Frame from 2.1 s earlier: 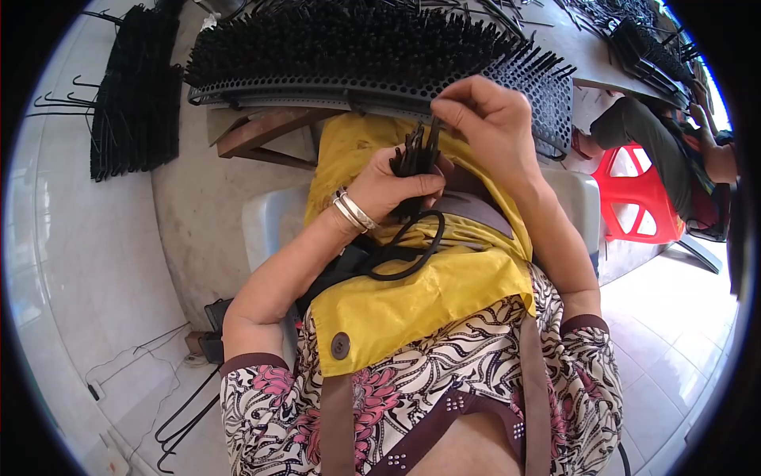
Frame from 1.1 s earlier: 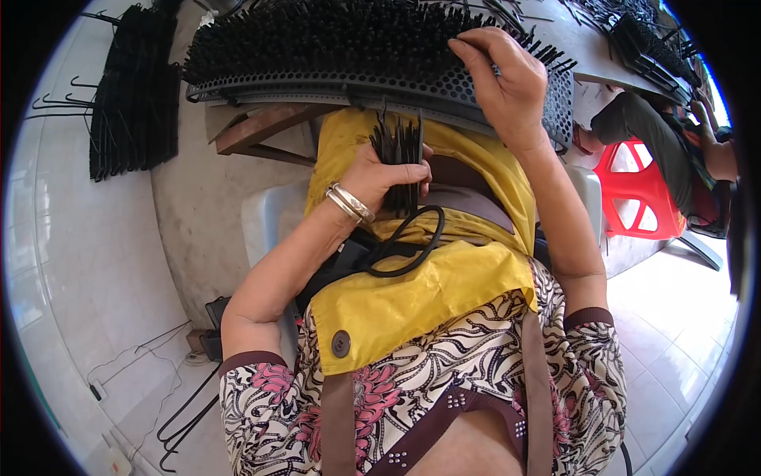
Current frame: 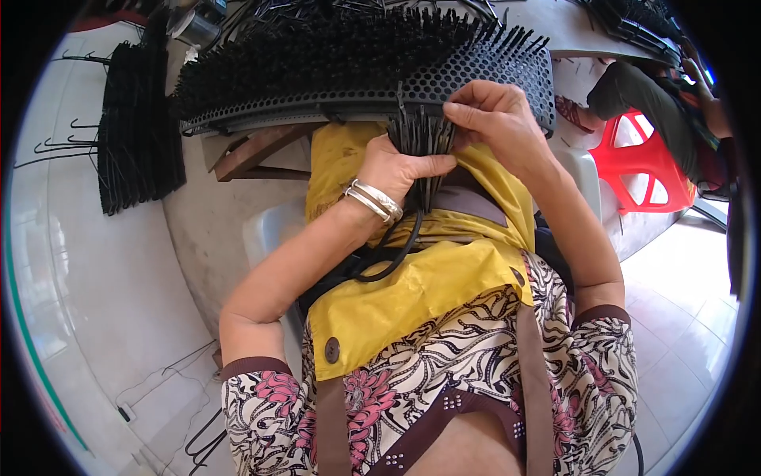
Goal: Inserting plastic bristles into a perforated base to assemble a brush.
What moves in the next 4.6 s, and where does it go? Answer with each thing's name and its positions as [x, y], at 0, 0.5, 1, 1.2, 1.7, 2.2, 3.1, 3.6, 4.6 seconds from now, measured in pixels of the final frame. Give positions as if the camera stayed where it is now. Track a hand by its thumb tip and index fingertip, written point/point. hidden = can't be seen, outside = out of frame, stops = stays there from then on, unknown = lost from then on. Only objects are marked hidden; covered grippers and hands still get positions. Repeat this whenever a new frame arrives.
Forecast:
bundle of black plastic bristles: [421, 145] [417, 161] [408, 163] [407, 163] [406, 163] [406, 163] [408, 162] [413, 166] [411, 170]
small bunch of black bristles: hidden [438, 144] [469, 139] [495, 71] [456, 55] [458, 55] [436, 48] hidden hidden
left hand: [454, 163]/[450, 139] [451, 173]/[445, 150] [435, 154]/[437, 161] [431, 151]/[434, 160] [429, 150]/[433, 158] [430, 150]/[433, 160] [433, 151]/[437, 158] [437, 165]/[441, 166] [443, 180]/[445, 162]
right hand: [449, 106]/[448, 109] [441, 142]/[436, 136] [484, 108]/[478, 109] [509, 57]/[497, 55] [486, 37]/[481, 31] [483, 36]/[482, 33] [434, 43]/[441, 33] [452, 50]/[456, 42] [442, 154]/[448, 150]

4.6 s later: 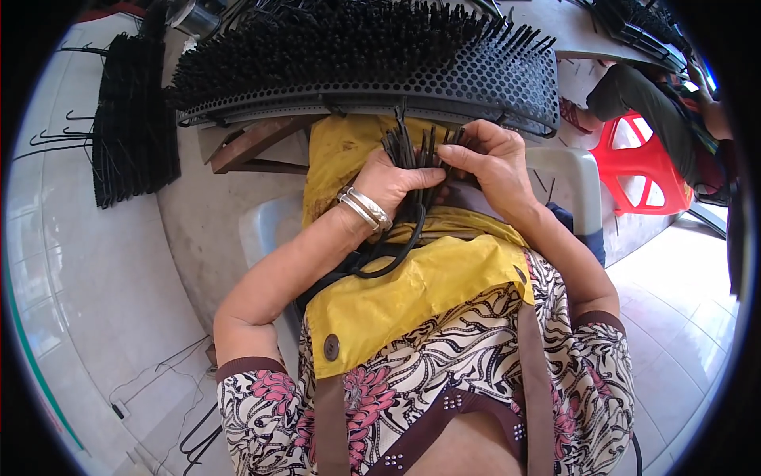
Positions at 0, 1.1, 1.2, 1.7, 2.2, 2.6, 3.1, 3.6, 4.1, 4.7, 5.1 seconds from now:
bundle of black plastic bristles: [413, 164] [403, 161] [397, 159] [398, 154] [404, 156] [394, 156] [398, 156] [405, 159] stops
small bunch of black bristles: [452, 145] [462, 145] [479, 104] [472, 65] [446, 125] [472, 67] [439, 53] hidden hidden hidden hidden
black plastic bristle: hidden hidden hidden hidden hidden [423, 115] [430, 122] [451, 92] [475, 59] [451, 36] hidden
left hand: [445, 175]/[446, 157] [427, 166]/[431, 158] [420, 156]/[424, 155] [422, 152]/[426, 150] [434, 154]/[435, 141] [418, 147]/[418, 147] [424, 152]/[423, 152] unknown
right hand: [445, 149]/[450, 145] [478, 125]/[478, 111] [506, 84]/[504, 73] [492, 50]/[494, 34] [444, 108]/[440, 91] [493, 49]/[493, 35] [443, 49]/[445, 33] [439, 58]/[445, 38] [497, 37]/[501, 28] [451, 40]/[457, 27] [436, 52]/[428, 40]

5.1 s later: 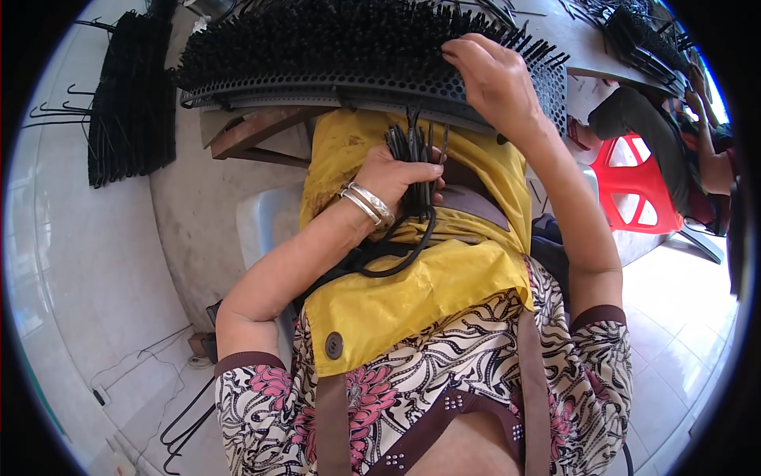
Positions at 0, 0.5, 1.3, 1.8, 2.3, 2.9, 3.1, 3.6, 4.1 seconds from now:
black plastic bristle: hidden hidden hidden hidden hidden hidden [453, 140] [454, 59] hidden
left hand: [439, 166]/[437, 159] [439, 166]/[436, 158] [433, 158]/[439, 151] [437, 160]/[434, 149] [428, 155]/[432, 146] [435, 157]/[430, 146] [435, 153]/[433, 147] [436, 151]/[437, 148] [445, 162]/[449, 159]
right hand: [456, 56]/[450, 44] [452, 72]/[444, 57] [496, 42]/[505, 30] [442, 121]/[442, 99] [470, 45]/[480, 30] [439, 119]/[437, 101] [461, 104]/[463, 97] [462, 53]/[467, 41] [440, 82]/[433, 69]

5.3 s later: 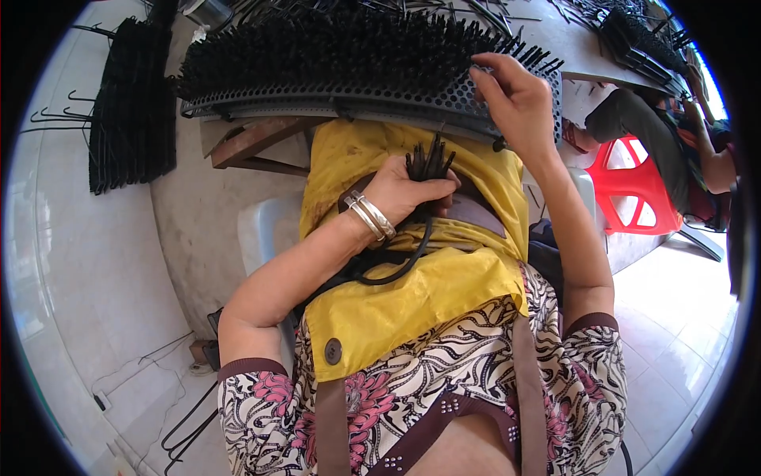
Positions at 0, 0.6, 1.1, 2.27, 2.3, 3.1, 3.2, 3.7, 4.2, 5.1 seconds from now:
bundle of black plastic bristles: [427, 174] [417, 175] [417, 169] [404, 180] [404, 181] [403, 183] [403, 183] [422, 167] [413, 172] [429, 179]
black plastic bristle: hidden hidden hidden hidden hidden hidden hidden [446, 159] [489, 65] hidden
left hand: [454, 185]/[455, 184] [444, 183]/[446, 182] [442, 181]/[441, 178] [428, 179]/[428, 176] [428, 179]/[428, 176] [426, 188]/[432, 181] [428, 185]/[433, 178] [448, 175]/[448, 173] [439, 172]/[442, 173] [454, 188]/[456, 188]
right hand: [475, 73]/[473, 62] [460, 70]/[450, 54] [460, 70]/[444, 60] [432, 65]/[431, 53] [432, 65]/[431, 54] [444, 78]/[451, 66] [444, 85]/[449, 67] [456, 148]/[456, 139] [513, 60]/[520, 51] [444, 135]/[442, 128]

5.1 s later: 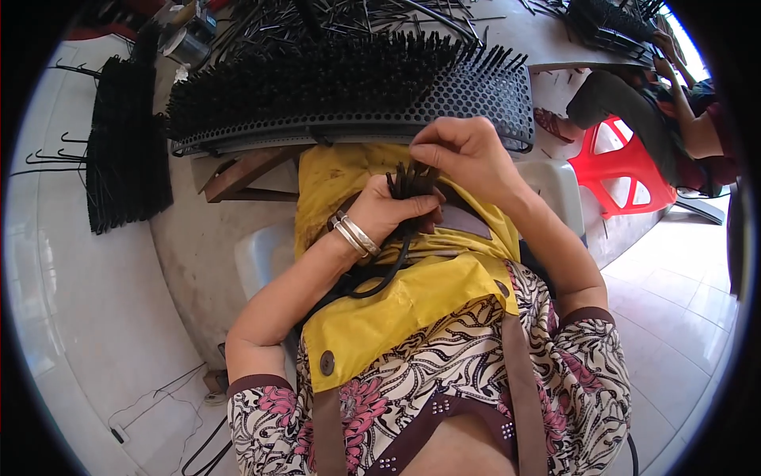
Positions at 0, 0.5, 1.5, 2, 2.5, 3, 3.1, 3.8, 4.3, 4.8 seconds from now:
bundle of black plastic bristles: [410, 193] [408, 189] [398, 189] [397, 187] [398, 190] [394, 187] [394, 188] [390, 190] stops
black plastic bristle: hidden hidden [425, 170] [445, 86] hidden hidden hidden hidden hidden hidden
black plastic bristle: hidden hidden hidden hidden [410, 167] [458, 76] [451, 79] hidden hidden hidden
small bunch of black bristles: hidden hidden hidden hidden hidden hidden hidden [425, 172] [449, 91] [443, 96]
left hand: [435, 198]/[438, 198] [431, 193]/[435, 195] [422, 188]/[427, 181] [415, 184]/[426, 180] [420, 186]/[432, 180] [418, 183]/[427, 178] [418, 183]/[427, 178] [416, 178]/[430, 181] [401, 165]/[422, 174] [401, 167]/[420, 176]
right hand: [419, 148]/[417, 142] [455, 107]/[455, 97] [429, 145]/[429, 133] [465, 66]/[474, 54] [420, 156]/[419, 139] [479, 62]/[487, 51] [465, 67]/[474, 56] [433, 149]/[432, 144] [485, 70]/[480, 61] [472, 80]/[466, 72]

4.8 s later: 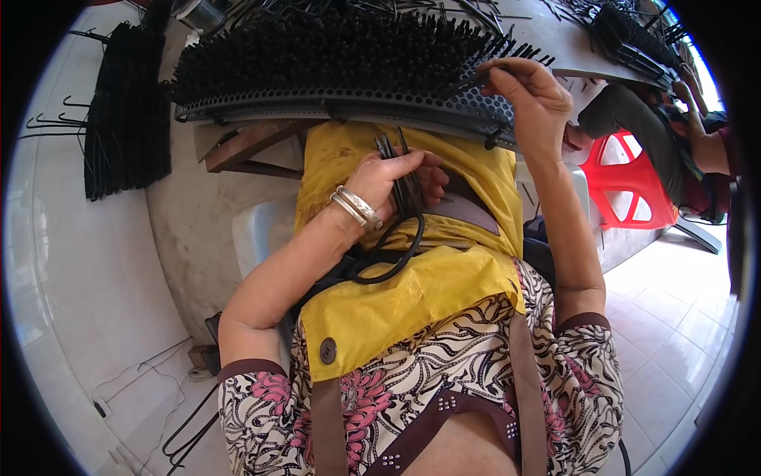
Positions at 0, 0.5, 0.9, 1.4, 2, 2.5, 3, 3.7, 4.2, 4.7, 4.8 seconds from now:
bundle of black plastic bristles: [400, 174] [403, 173] [431, 174] [440, 180] [451, 156] [451, 149] [446, 150] [461, 167] [441, 154] stops
black plastic bristle: hidden hidden hidden [517, 73] [464, 39] hidden hidden hidden hidden hidden hidden
black plastic bristle: hidden hidden hidden hidden [465, 132] [478, 127] [494, 48] hidden hidden hidden hidden
left hand: [417, 150]/[435, 162] [421, 155]/[439, 164] [454, 168]/[466, 175] [461, 178]/[466, 177] [465, 152]/[471, 146] [469, 148]/[474, 138] [452, 145]/[465, 137] [467, 149]/[485, 149] [450, 138]/[466, 141] stops
right hand: [500, 72]/[494, 62] [447, 74]/[452, 64] [443, 139]/[441, 132] [546, 58]/[539, 53] [477, 50]/[471, 38] [488, 100]/[486, 94] [508, 28]/[512, 23] [469, 125]/[469, 122] [528, 43]/[522, 35] [512, 39]/[509, 32] [509, 51]/[505, 42]

